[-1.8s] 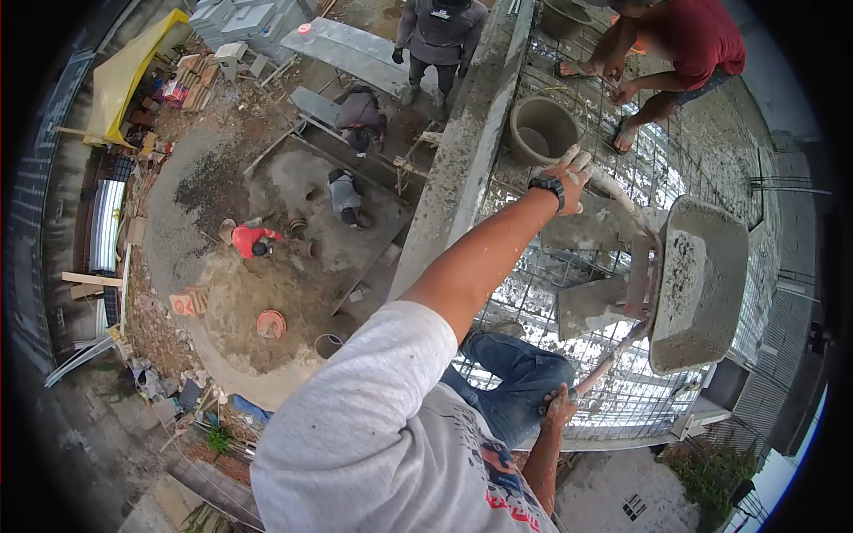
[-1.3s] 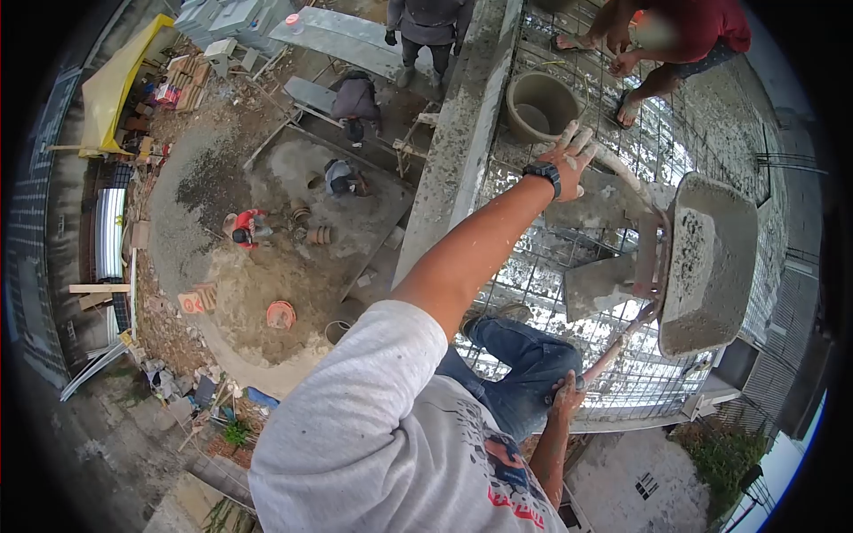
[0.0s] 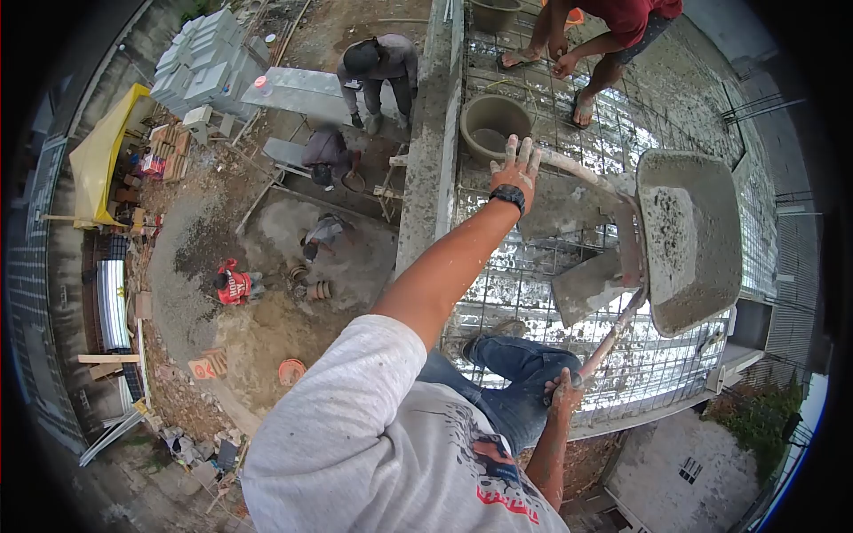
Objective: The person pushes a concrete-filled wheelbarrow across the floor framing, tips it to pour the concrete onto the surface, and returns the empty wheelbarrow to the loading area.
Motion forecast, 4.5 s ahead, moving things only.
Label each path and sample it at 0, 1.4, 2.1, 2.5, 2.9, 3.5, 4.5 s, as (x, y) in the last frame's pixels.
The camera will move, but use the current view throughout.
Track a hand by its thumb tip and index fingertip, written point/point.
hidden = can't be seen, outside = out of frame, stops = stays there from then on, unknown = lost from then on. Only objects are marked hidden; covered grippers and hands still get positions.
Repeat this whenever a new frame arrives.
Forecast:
left hand: (522, 184)/(538, 149) (532, 214)/(553, 157) stops

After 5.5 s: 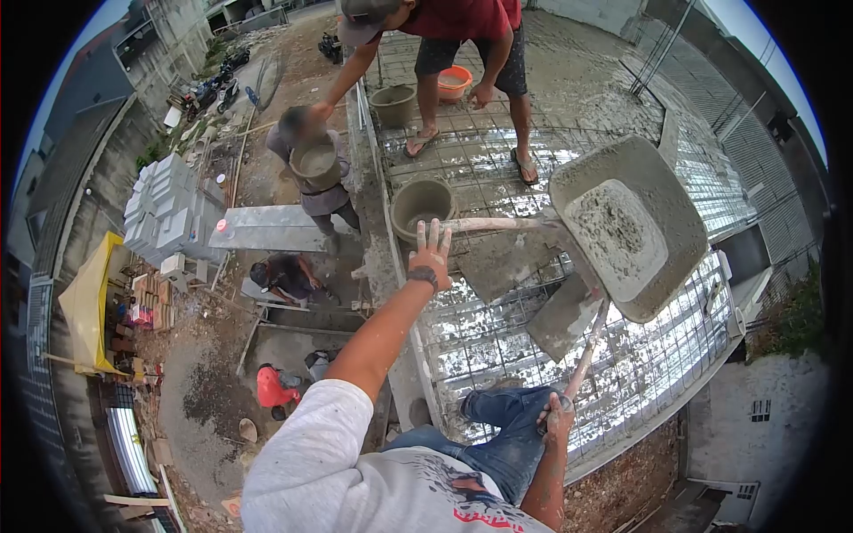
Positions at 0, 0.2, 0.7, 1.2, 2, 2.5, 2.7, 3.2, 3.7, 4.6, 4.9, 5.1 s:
small dark flat scrap: hidden hidden hidden hidden hidden hidden hidden hidden (640, 307) (663, 271) (669, 333) (630, 407)
left hand: (450, 279)/(449, 228) (449, 279)/(448, 229) (450, 279)/(449, 228) (453, 282)/(451, 229) (453, 282)/(455, 230) (452, 283)/(457, 230) (456, 284)/(458, 230) (452, 273)/(461, 229) (457, 235)/(452, 216) (456, 228)/(453, 216) (456, 228)/(450, 218) (465, 238)/(457, 216)
right hand: (554, 394)/(555, 402) (554, 394)/(555, 403) (555, 394)/(554, 403) (556, 394)/(555, 401) (558, 395)/(559, 403) (559, 395)/(560, 404) (560, 395)/(560, 403) (565, 396)/(577, 400) (636, 304)/(639, 305) (668, 272)/(668, 273) (671, 338)/(670, 337) (646, 410)/(643, 410)

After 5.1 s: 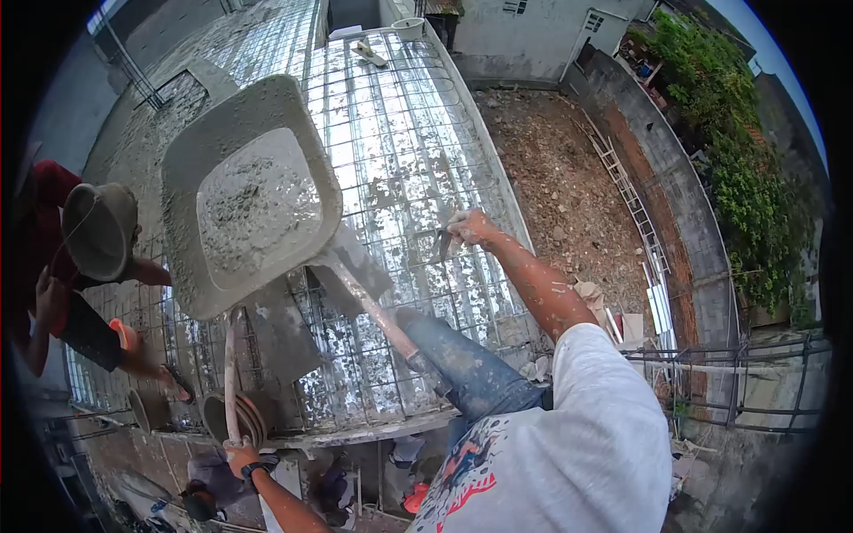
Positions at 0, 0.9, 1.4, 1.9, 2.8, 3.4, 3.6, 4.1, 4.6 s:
small dark flat scrap: (445, 244) (427, 319) hidden hidden hidden hidden hidden hidden hidden
left hand: (245, 439)/(227, 443) (273, 462)/(235, 460) (390, 471)/(372, 478) (448, 491)/(444, 497) (479, 488)/(476, 491) (456, 480)/(448, 487) (458, 482)/(454, 486) (455, 481)/(449, 487) (447, 477)/(438, 478)
right hand: (455, 220)/(455, 222) (419, 330)/(422, 312) (396, 370)/(402, 355) (395, 368)/(402, 365) stops

